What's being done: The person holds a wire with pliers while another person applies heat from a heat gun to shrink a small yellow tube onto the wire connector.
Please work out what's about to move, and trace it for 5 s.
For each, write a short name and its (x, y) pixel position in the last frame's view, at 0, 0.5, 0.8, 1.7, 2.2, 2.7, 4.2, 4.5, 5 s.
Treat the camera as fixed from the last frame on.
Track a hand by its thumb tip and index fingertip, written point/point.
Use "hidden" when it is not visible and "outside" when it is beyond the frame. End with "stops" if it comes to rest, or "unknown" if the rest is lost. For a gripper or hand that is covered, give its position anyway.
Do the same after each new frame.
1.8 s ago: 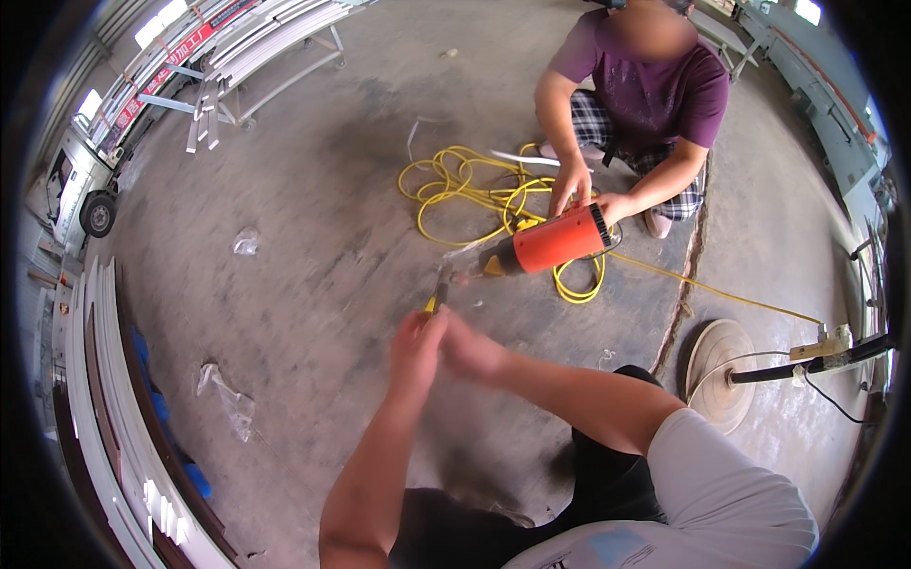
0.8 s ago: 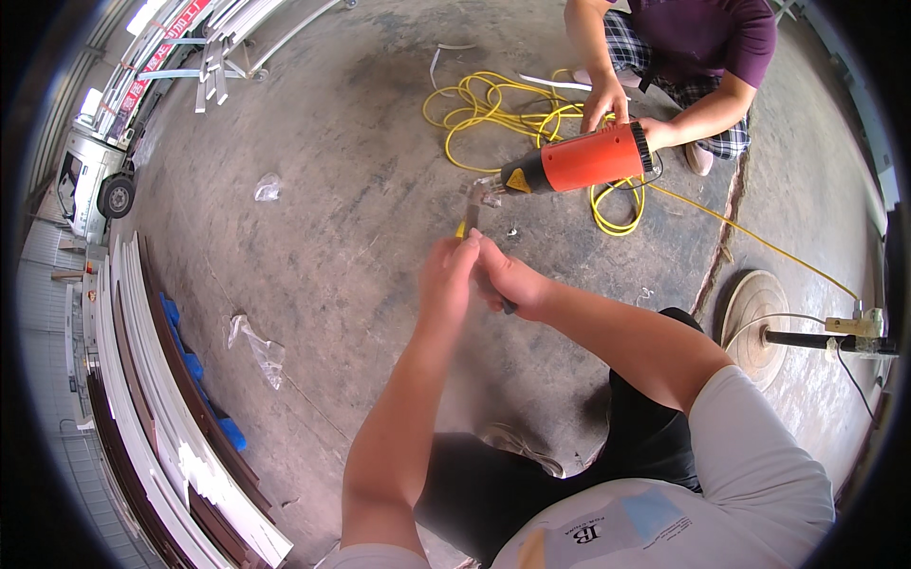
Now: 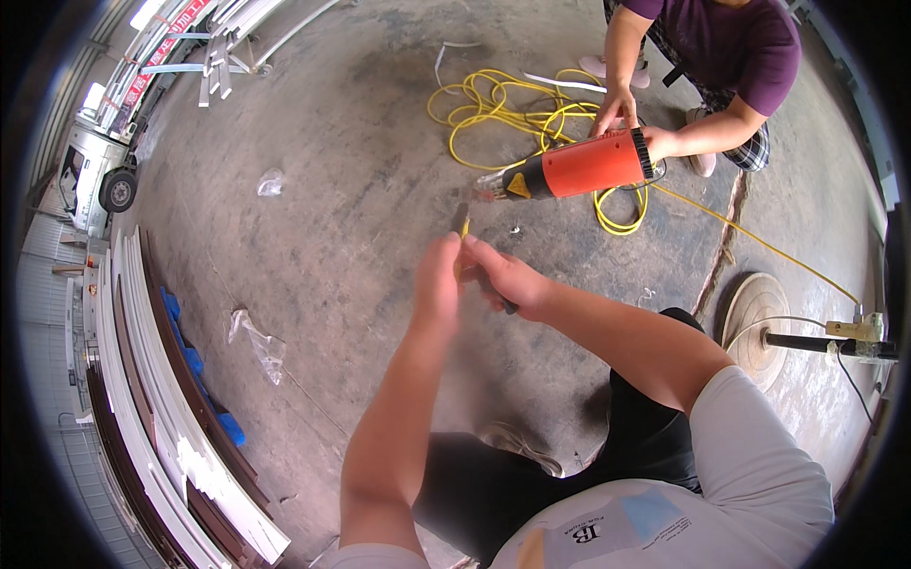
yellow-handled pliers: (463, 228) (457, 237) (470, 239) (497, 232) (502, 233) (503, 229) stops
dark-handled hand tool: (508, 304) (519, 306) (524, 308) (534, 314) (531, 320) (534, 314) (540, 305) stops
left hand: (447, 235)/(466, 245) (418, 240)/(457, 252) (415, 239)/(455, 254) (438, 229)/(479, 243) (446, 228)/(486, 243) (448, 226)/(488, 240) (453, 222)/(492, 233) unknown
right hand: (469, 238)/(446, 264) (466, 251)/(469, 277) (478, 256)/(476, 278) (504, 260)/(498, 275) (509, 260)/(501, 277) (511, 256)/(503, 271) (517, 248)/(512, 266) stops

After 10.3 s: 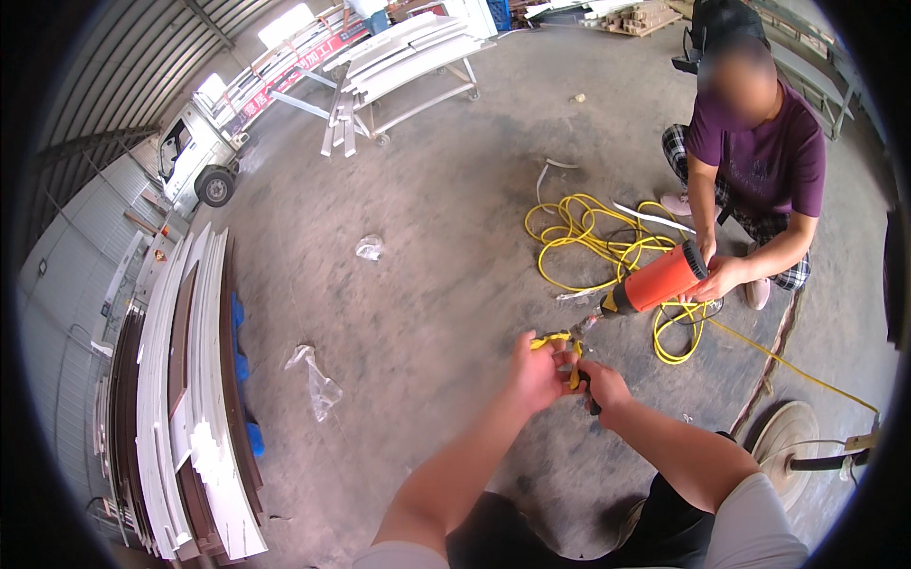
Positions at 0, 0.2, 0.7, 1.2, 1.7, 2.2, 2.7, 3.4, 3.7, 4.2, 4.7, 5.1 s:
dark-handled hand tool: (594, 407) (590, 407) (576, 418) (574, 416) (575, 415) (570, 418) (572, 416) (576, 416) stops

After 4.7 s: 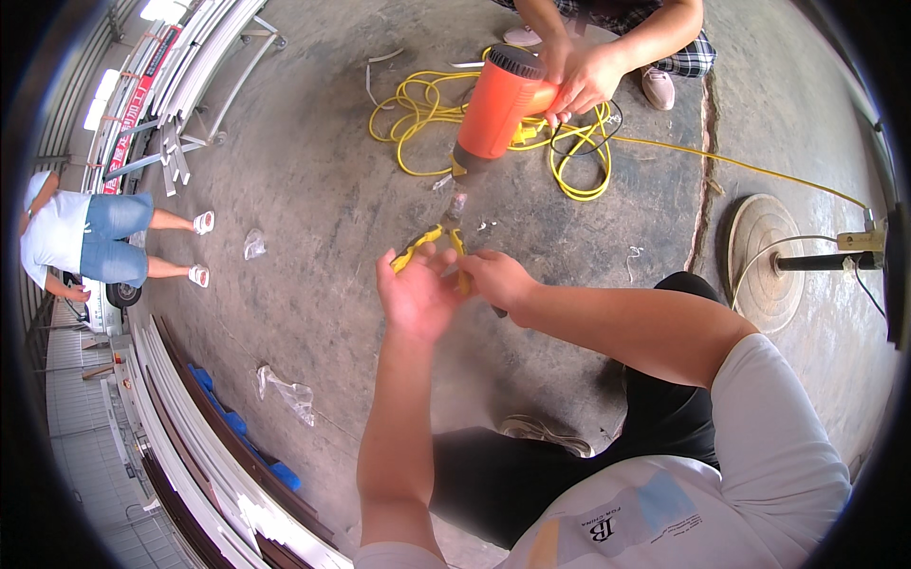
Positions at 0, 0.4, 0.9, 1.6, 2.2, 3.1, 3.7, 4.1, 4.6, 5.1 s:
dark-handled hand tool: (500, 312) (501, 311) (502, 316) (511, 294) (508, 295) (511, 294) (515, 295) (510, 307) (510, 309) (507, 318)
left hand: (391, 248)/(430, 252) (390, 248)/(430, 252) (396, 246)/(434, 253) (414, 239)/(454, 244) (411, 237)/(451, 243) (412, 234)/(450, 243) (417, 235)/(454, 244) (407, 243)/(450, 247) (404, 243)/(449, 240) (419, 237)/(454, 249)

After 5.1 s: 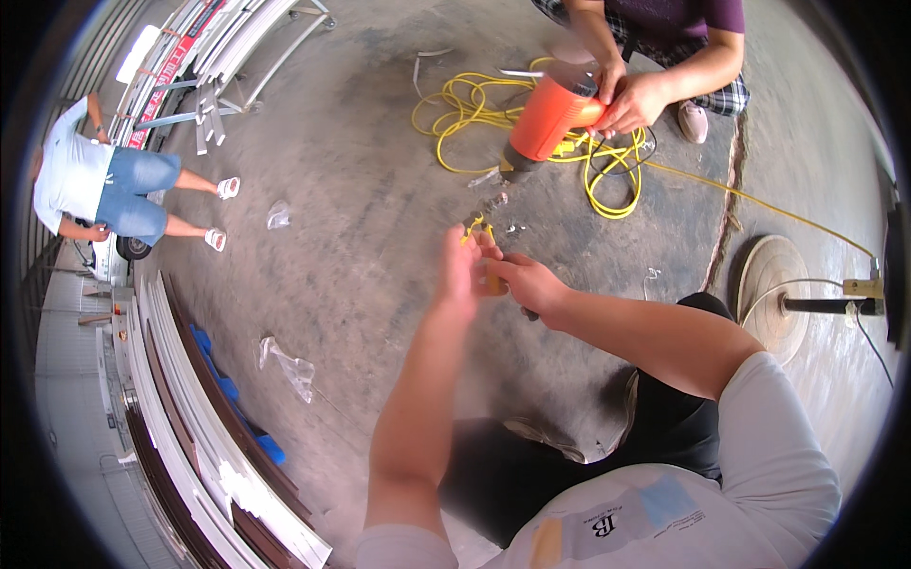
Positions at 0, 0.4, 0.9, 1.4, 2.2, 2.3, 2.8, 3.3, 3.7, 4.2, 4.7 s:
yellow-handled pliers: (481, 226) (485, 224) (490, 222) (481, 215) (480, 217) (480, 217) (471, 218) (463, 223) stops
dark-handled hand tool: (531, 314) (515, 319) (506, 312) stops
left hand: (459, 225)/(490, 242) (474, 226)/(490, 250) (488, 234)/(483, 245) (478, 227)/(475, 237) (475, 228)/(473, 237) (473, 228)/(471, 237) (460, 227)/(468, 241) (444, 230)/(457, 243) (434, 229)/(451, 244) stops
right hand: (490, 262)/(490, 267) (476, 273)/(471, 272) (472, 257)/(461, 258) (471, 254)/(461, 250) (471, 260)/(461, 250) (471, 262)/(461, 251) (467, 266)/(458, 254) (456, 271)/(453, 260) stops

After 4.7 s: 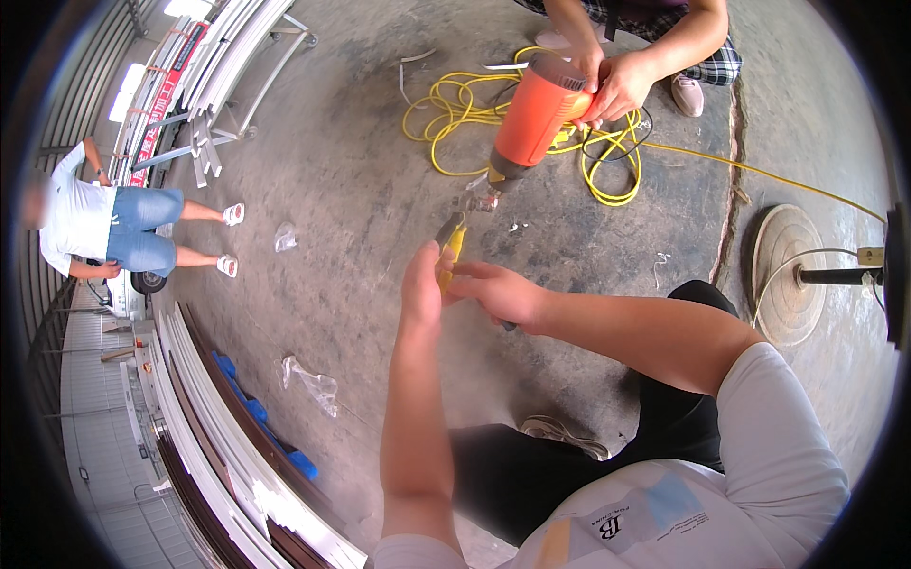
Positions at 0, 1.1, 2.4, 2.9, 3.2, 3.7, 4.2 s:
yellow-handled pliers: (453, 235) (460, 230) (465, 231) (469, 230) stops
dark-handled hand tool: (508, 324) (510, 319) (513, 317) (516, 317) (519, 317) (524, 316) (537, 321)
left hand: (425, 241)/(447, 256) (438, 236)/(457, 251) (440, 234)/(463, 250) (440, 234)/(466, 249) (442, 236)/(468, 250) (470, 241)/(481, 250) (493, 270)/(478, 263)
right hand: (453, 284)/(449, 270) (460, 279)/(456, 269) (462, 276)/(464, 270) (465, 274)/(465, 276) (465, 277)/(467, 275) (476, 275)/(471, 273) (487, 303)/(486, 302)

